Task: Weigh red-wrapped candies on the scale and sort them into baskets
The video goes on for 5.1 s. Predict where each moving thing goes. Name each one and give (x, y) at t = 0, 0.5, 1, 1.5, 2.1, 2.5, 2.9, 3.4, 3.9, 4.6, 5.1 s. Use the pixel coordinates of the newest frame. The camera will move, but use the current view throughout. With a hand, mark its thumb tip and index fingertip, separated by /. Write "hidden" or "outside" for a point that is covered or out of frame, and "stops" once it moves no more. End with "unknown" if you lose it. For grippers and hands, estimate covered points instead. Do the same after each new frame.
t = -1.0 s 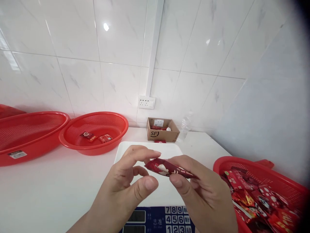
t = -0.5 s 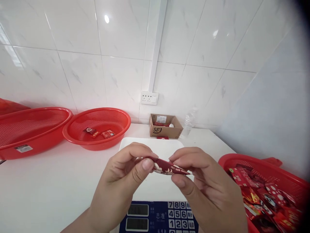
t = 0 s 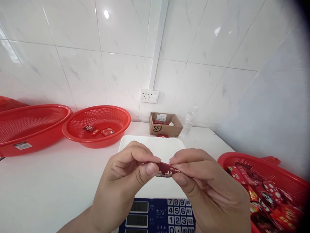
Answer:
dark red Sweet Sugar candy packet: (164, 170) (162, 164) (164, 160) (164, 163) (166, 167) (167, 168) (165, 166) (166, 163) (164, 180) (170, 176) (170, 161)
left hand: (158, 162)/(160, 164) (152, 144)/(157, 153) (165, 153)/(166, 162) (163, 154)/(163, 151) (169, 166)/(169, 163) (168, 165)/(169, 164) (167, 160)/(166, 157) (173, 168)/(171, 165) (170, 161)/(167, 170) (195, 194)/(171, 213) (164, 156)/(169, 165)
right hand: (172, 173)/(173, 178) (172, 155)/(169, 164) (173, 153)/(172, 162) (173, 156)/(170, 168) (173, 164)/(173, 176) (178, 161)/(174, 174) (170, 165)/(168, 164) (179, 160)/(177, 169) (173, 167)/(168, 179) (179, 161)/(187, 192) (183, 159)/(173, 184)

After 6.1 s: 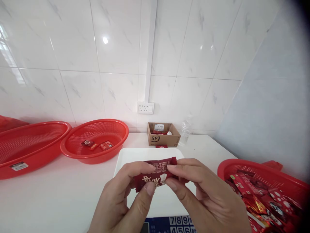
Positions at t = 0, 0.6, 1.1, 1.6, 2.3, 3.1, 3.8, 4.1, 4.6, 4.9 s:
dark red Sweet Sugar candy packet: (156, 175) (156, 174) (156, 173) (155, 173) (157, 173) (156, 172) (154, 181) (162, 186) (165, 180) (162, 179)
left hand: (155, 179)/(157, 170) (151, 186)/(160, 196) (147, 181)/(147, 189) (152, 178)/(146, 190) (147, 173)/(139, 154) (143, 173)/(138, 154) (145, 169)/(149, 177) (156, 179)/(157, 188) (162, 175)/(174, 184) (157, 171)/(168, 178)
right hand: (168, 178)/(166, 172) (170, 182)/(168, 190) (169, 179)/(171, 191) (165, 182)/(173, 187) (166, 176)/(169, 164) (170, 176)/(174, 167) (155, 192)/(148, 172) (161, 182)/(159, 190) (171, 166)/(170, 183) (166, 170)/(162, 181)

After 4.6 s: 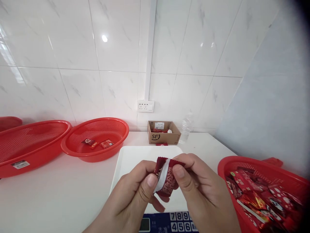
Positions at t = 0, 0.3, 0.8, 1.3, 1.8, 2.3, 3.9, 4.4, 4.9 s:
dark red Sweet Sugar candy packet: (166, 176) (163, 175) (163, 172) (159, 170) (157, 166) (157, 169) (152, 171) (161, 183) (160, 191)
left hand: (162, 171)/(174, 180) (158, 167)/(168, 174) (161, 169)/(168, 175) (164, 171)/(166, 170) (160, 169)/(154, 160) (156, 168)/(152, 163) unknown
right hand: (171, 162)/(170, 178) (166, 166)/(162, 176) (166, 166)/(161, 174) (169, 166)/(160, 157) (169, 169)/(160, 146) (166, 174)/(153, 156) (167, 181)/(163, 187) (167, 166)/(171, 190) (167, 172)/(177, 200)

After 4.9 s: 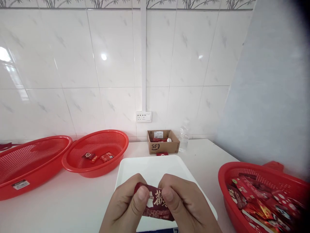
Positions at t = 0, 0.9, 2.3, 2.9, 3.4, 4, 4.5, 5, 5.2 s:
dark red Sweet Sugar candy packet: (155, 202) (151, 187) (151, 188) (150, 181) (153, 191) (152, 192) (153, 195) (153, 197) (153, 195)
left hand: (147, 182)/(143, 210) (144, 178)/(147, 186) (148, 192)/(144, 182) (138, 182)/(129, 162) (145, 183)/(148, 197) (151, 194)/(155, 188) (152, 195)/(156, 193) (152, 197)/(157, 199) (153, 195)/(156, 198)
right hand: (159, 183)/(171, 210) (159, 181)/(156, 186) (160, 194)/(160, 195) (164, 207)/(169, 165) (152, 191)/(155, 202) (153, 198)/(152, 193) (154, 199)/(156, 201) (153, 195)/(153, 198) (155, 196)/(155, 198)

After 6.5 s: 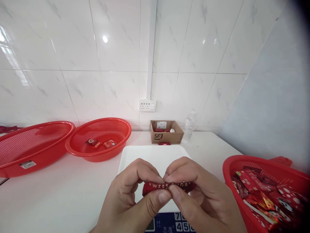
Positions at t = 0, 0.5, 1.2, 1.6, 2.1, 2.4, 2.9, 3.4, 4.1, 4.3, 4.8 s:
dark red Sweet Sugar candy packet: (167, 187) (167, 178) (166, 183) (171, 190) (165, 197) (166, 196) (170, 183) (172, 190) (170, 189) (168, 191) (168, 192)
left hand: (168, 188)/(161, 189) (169, 182)/(163, 175) (170, 185)/(163, 188) (167, 183)/(164, 190) (163, 173)/(162, 188) (169, 180)/(165, 201) (180, 190)/(169, 210) (183, 199)/(169, 224) (179, 205)/(164, 210) (178, 202)/(157, 213) (192, 201)/(162, 217)
right hand: (170, 183)/(168, 190) (175, 173)/(172, 178) (168, 171)/(171, 185) (172, 171)/(171, 184) (162, 180)/(175, 207) (165, 178)/(172, 206) (173, 167)/(176, 194) (171, 173)/(173, 197) (174, 167)/(183, 196) (174, 162)/(191, 198) (175, 164)/(194, 201)

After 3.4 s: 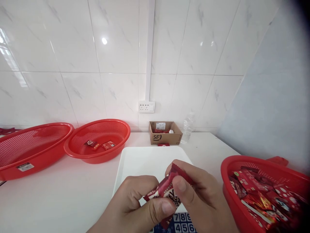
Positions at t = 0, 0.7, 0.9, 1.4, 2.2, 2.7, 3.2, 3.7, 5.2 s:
dark red Sweet Sugar candy packet: (170, 191) (168, 190) (166, 192) (166, 193) (168, 167) (163, 169) (162, 181) (164, 187) (162, 186)
left hand: (180, 199)/(167, 224) (176, 205)/(162, 211) (175, 203)/(155, 214) (188, 201)/(160, 218) (164, 178)/(163, 168) (154, 168)/(150, 173) (151, 167)/(151, 189) (157, 171)/(154, 199) (158, 185)/(160, 184)
right hand: (168, 174)/(171, 198) (171, 168)/(180, 197) (171, 163)/(188, 198) (173, 165)/(191, 201) (165, 169)/(156, 167) (166, 165)/(159, 173) (166, 174)/(166, 191) (166, 169)/(181, 199) (161, 188)/(160, 185)

